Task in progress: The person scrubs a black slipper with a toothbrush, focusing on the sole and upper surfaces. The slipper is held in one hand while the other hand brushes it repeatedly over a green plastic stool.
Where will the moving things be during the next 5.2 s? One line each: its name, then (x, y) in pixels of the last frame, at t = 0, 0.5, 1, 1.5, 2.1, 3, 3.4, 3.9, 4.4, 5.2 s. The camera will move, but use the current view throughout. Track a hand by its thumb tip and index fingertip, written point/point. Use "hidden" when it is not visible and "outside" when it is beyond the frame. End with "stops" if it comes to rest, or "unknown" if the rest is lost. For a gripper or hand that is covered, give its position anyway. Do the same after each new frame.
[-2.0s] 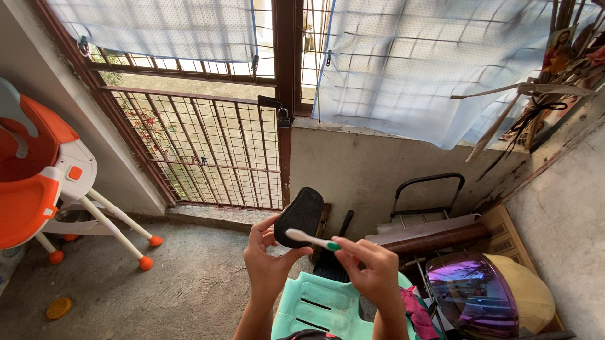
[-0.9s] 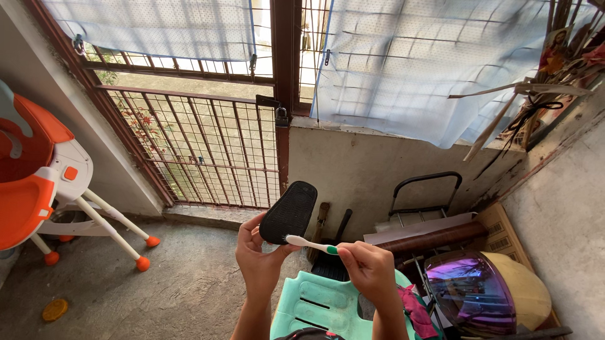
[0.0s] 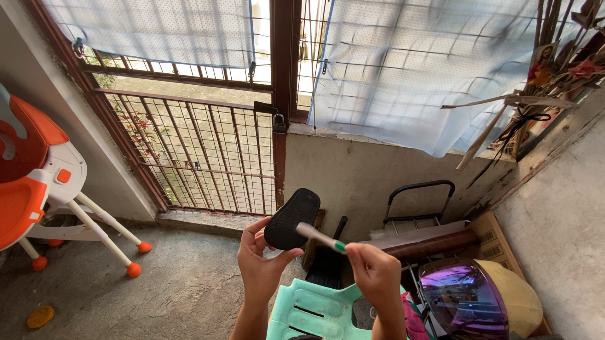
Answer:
black slipper with white stripes: (292, 220) (297, 222) (304, 224) (309, 226) (311, 226) (309, 225) (309, 226) (314, 227) (316, 229) (312, 226)
white and green toothbrush: (330, 242) (333, 230) (335, 228) (334, 232) (366, 211) (360, 212) (342, 223) (343, 231) (354, 221) (356, 219)
left hand: (302, 248)/(272, 218) (308, 251)/(279, 220) (315, 255)/(289, 223) (315, 257)/(298, 224) (317, 259)/(296, 226) (315, 255)/(295, 224) (314, 255)/(297, 225) (316, 257)/(301, 226) (317, 259)/(302, 227) (316, 257)/(295, 225)
right hand: (347, 246)/(345, 249) (349, 240)/(347, 241) (349, 241)/(345, 240) (349, 241)/(348, 238) (377, 226)/(375, 224) (370, 229)/(370, 227) (358, 236)/(358, 232) (360, 237)/(361, 236) (369, 230)/(367, 231) (367, 230)/(357, 235)

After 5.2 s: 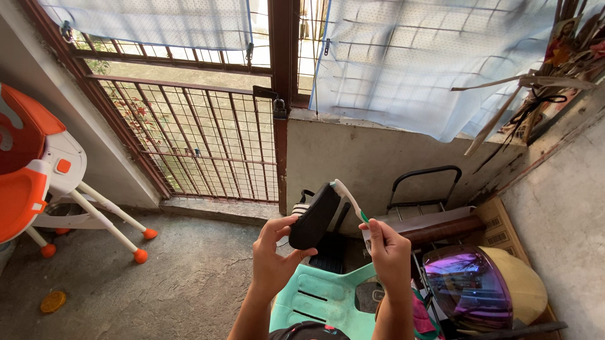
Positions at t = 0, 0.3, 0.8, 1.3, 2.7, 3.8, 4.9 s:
black slipper with white stripes: (314, 217) (296, 205) (302, 211) (293, 202) (292, 202) (286, 204) (277, 200)
white and green toothbrush: (359, 211) (363, 210) (358, 207) (338, 226) (358, 209) (335, 220) (319, 231)
left hand: (318, 249)/(296, 217) (306, 240)/(276, 208) (304, 244)/(281, 207) (291, 233)/(272, 203) (283, 233)/(271, 206) (278, 231)/(267, 206) (281, 223)/(257, 194)
right hand: (371, 222)/(361, 226) (376, 221)/(368, 224) (367, 222)/(358, 219) (355, 232)/(354, 228) (373, 224)/(371, 221) (349, 233)/(346, 229) (335, 238)/(332, 235)

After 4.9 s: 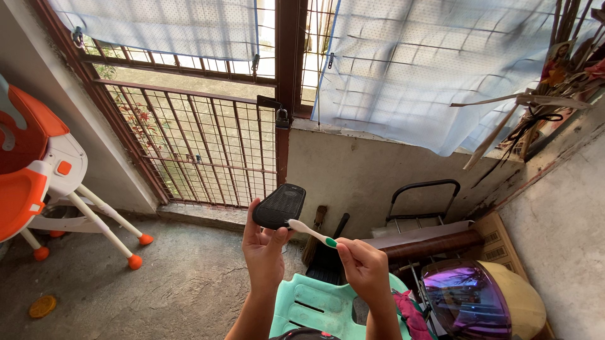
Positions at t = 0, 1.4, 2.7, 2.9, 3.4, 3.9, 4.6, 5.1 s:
black slipper with white stripes: (281, 206) (298, 214) (295, 208) (293, 210) (290, 209) (296, 212) (296, 211) (303, 218)
white and green toothbrush: (321, 237) (325, 241) (321, 245) (341, 224) (345, 223) (348, 224) (329, 226) (338, 218)
left hand: (285, 229)/(261, 199) (306, 240)/(293, 210) (291, 239)/(277, 209) (291, 240)/(275, 211) (293, 241)/(272, 216) (299, 245)/(281, 219) (302, 246)/(281, 220) (304, 257)/(285, 225)
right hand: (338, 245)/(335, 242) (341, 245)/(340, 240) (339, 251)/(335, 246) (356, 236)/(355, 234) (361, 238)/(360, 234) (362, 238)/(358, 234) (345, 239)/(342, 230) (349, 235)/(346, 227)

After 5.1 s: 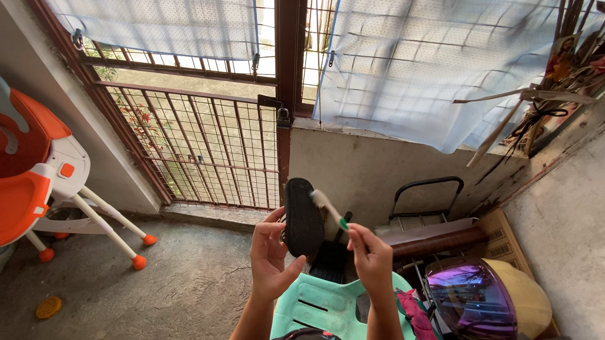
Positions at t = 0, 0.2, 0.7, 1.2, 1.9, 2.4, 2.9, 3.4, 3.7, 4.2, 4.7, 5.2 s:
black slipper with white stripes: (303, 217) (304, 218) (306, 216) (307, 218) (304, 222) (303, 225) (310, 228) (318, 229) (321, 229) (325, 227) (325, 231) (318, 229)
white and green toothbrush: (338, 217) (349, 219) (336, 229) (328, 235) (352, 213) (350, 212) (356, 213) (351, 220) (373, 216) (374, 216) (363, 221) (361, 212)
left hand: (304, 257)/(285, 225) (304, 256)/(286, 224) (308, 256)/(289, 223) (308, 257)/(286, 218) (302, 262)/(277, 204) (299, 265)/(277, 207) (302, 266)/(290, 209) (309, 265)/(304, 213) (309, 268)/(304, 211) (316, 263)/(314, 214) (316, 266)/(314, 220) (312, 263)/(306, 221)
right hand: (350, 234)/(346, 226) (361, 236)/(358, 227) (353, 241)/(350, 231) (345, 243)/(342, 234) (363, 228)/(361, 219) (360, 229)/(358, 221) (366, 230)/(363, 221) (364, 235)/(361, 226) (381, 234)/(378, 225) (383, 234)/(378, 225) (374, 238)/(371, 228) (371, 230)/(369, 224)

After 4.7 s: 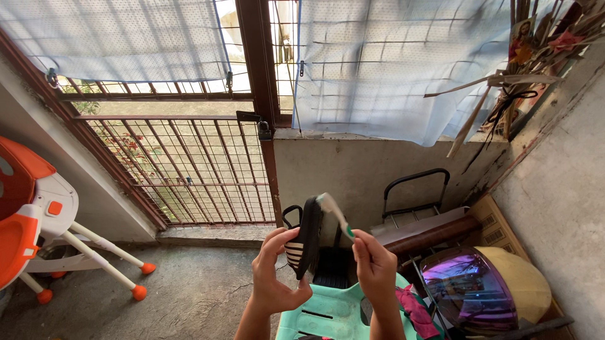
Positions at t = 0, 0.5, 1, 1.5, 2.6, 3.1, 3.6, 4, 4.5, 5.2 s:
black slipper with white stripes: (305, 239) (298, 237) (288, 230) (285, 224) (275, 221) (276, 220) (272, 218) (266, 217) (260, 216) (255, 215)
white and green toothbrush: (344, 225) (343, 216) (336, 213) (309, 225) (324, 223) (308, 243) (324, 226) (318, 235) (311, 249) (312, 244)
left hand: (300, 275)/(293, 229) (296, 272)/(285, 231) (295, 266)/(268, 217) (300, 261)/(270, 218) (293, 259)/(259, 218) (296, 257)/(259, 218) (293, 253)/(255, 217) (289, 250)/(250, 219) (284, 248)/(247, 219) (275, 246)/(243, 220)
right hand: (356, 240)/(353, 230) (354, 233)/(353, 227) (347, 236)/(344, 224) (323, 241)/(318, 225) (336, 244)/(332, 226) (326, 256)/(320, 240) (339, 246)/(336, 229) (334, 251)/(329, 234) (330, 263)/(323, 247) (329, 257)/(322, 242)

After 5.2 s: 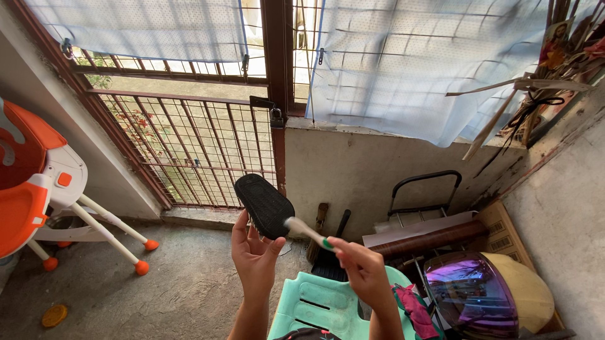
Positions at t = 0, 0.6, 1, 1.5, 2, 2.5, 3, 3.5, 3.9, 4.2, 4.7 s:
black slipper with white stripes: (265, 206) (274, 207) (274, 208) (272, 207) (270, 211) (273, 212) (275, 209) (285, 210) (287, 209) (288, 208) (281, 208)
white and green toothbrush: (320, 239) (316, 237) (347, 210) (324, 238) (328, 221) (337, 213) (310, 240) (337, 218) (332, 216) (336, 215) (344, 213)
left hand: (283, 238)/(252, 210) (268, 236)/(266, 210) (250, 233)/(270, 217) (245, 231)/(269, 218) (239, 233)/(268, 217) (237, 233)/(267, 217) (247, 230)/(271, 221) (249, 228)/(278, 216) (253, 225)/(281, 215) (253, 224)/(282, 214) (242, 228)/(273, 215)
right hand: (336, 253)/(330, 238) (335, 251)/(328, 235) (358, 232)/(356, 215) (341, 252)/(335, 235) (341, 241)/(338, 224) (348, 235)/(347, 217) (328, 256)/(322, 237) (346, 240)/(346, 221) (345, 242)/(344, 222) (348, 240)/(347, 221) (354, 236)/(355, 218)

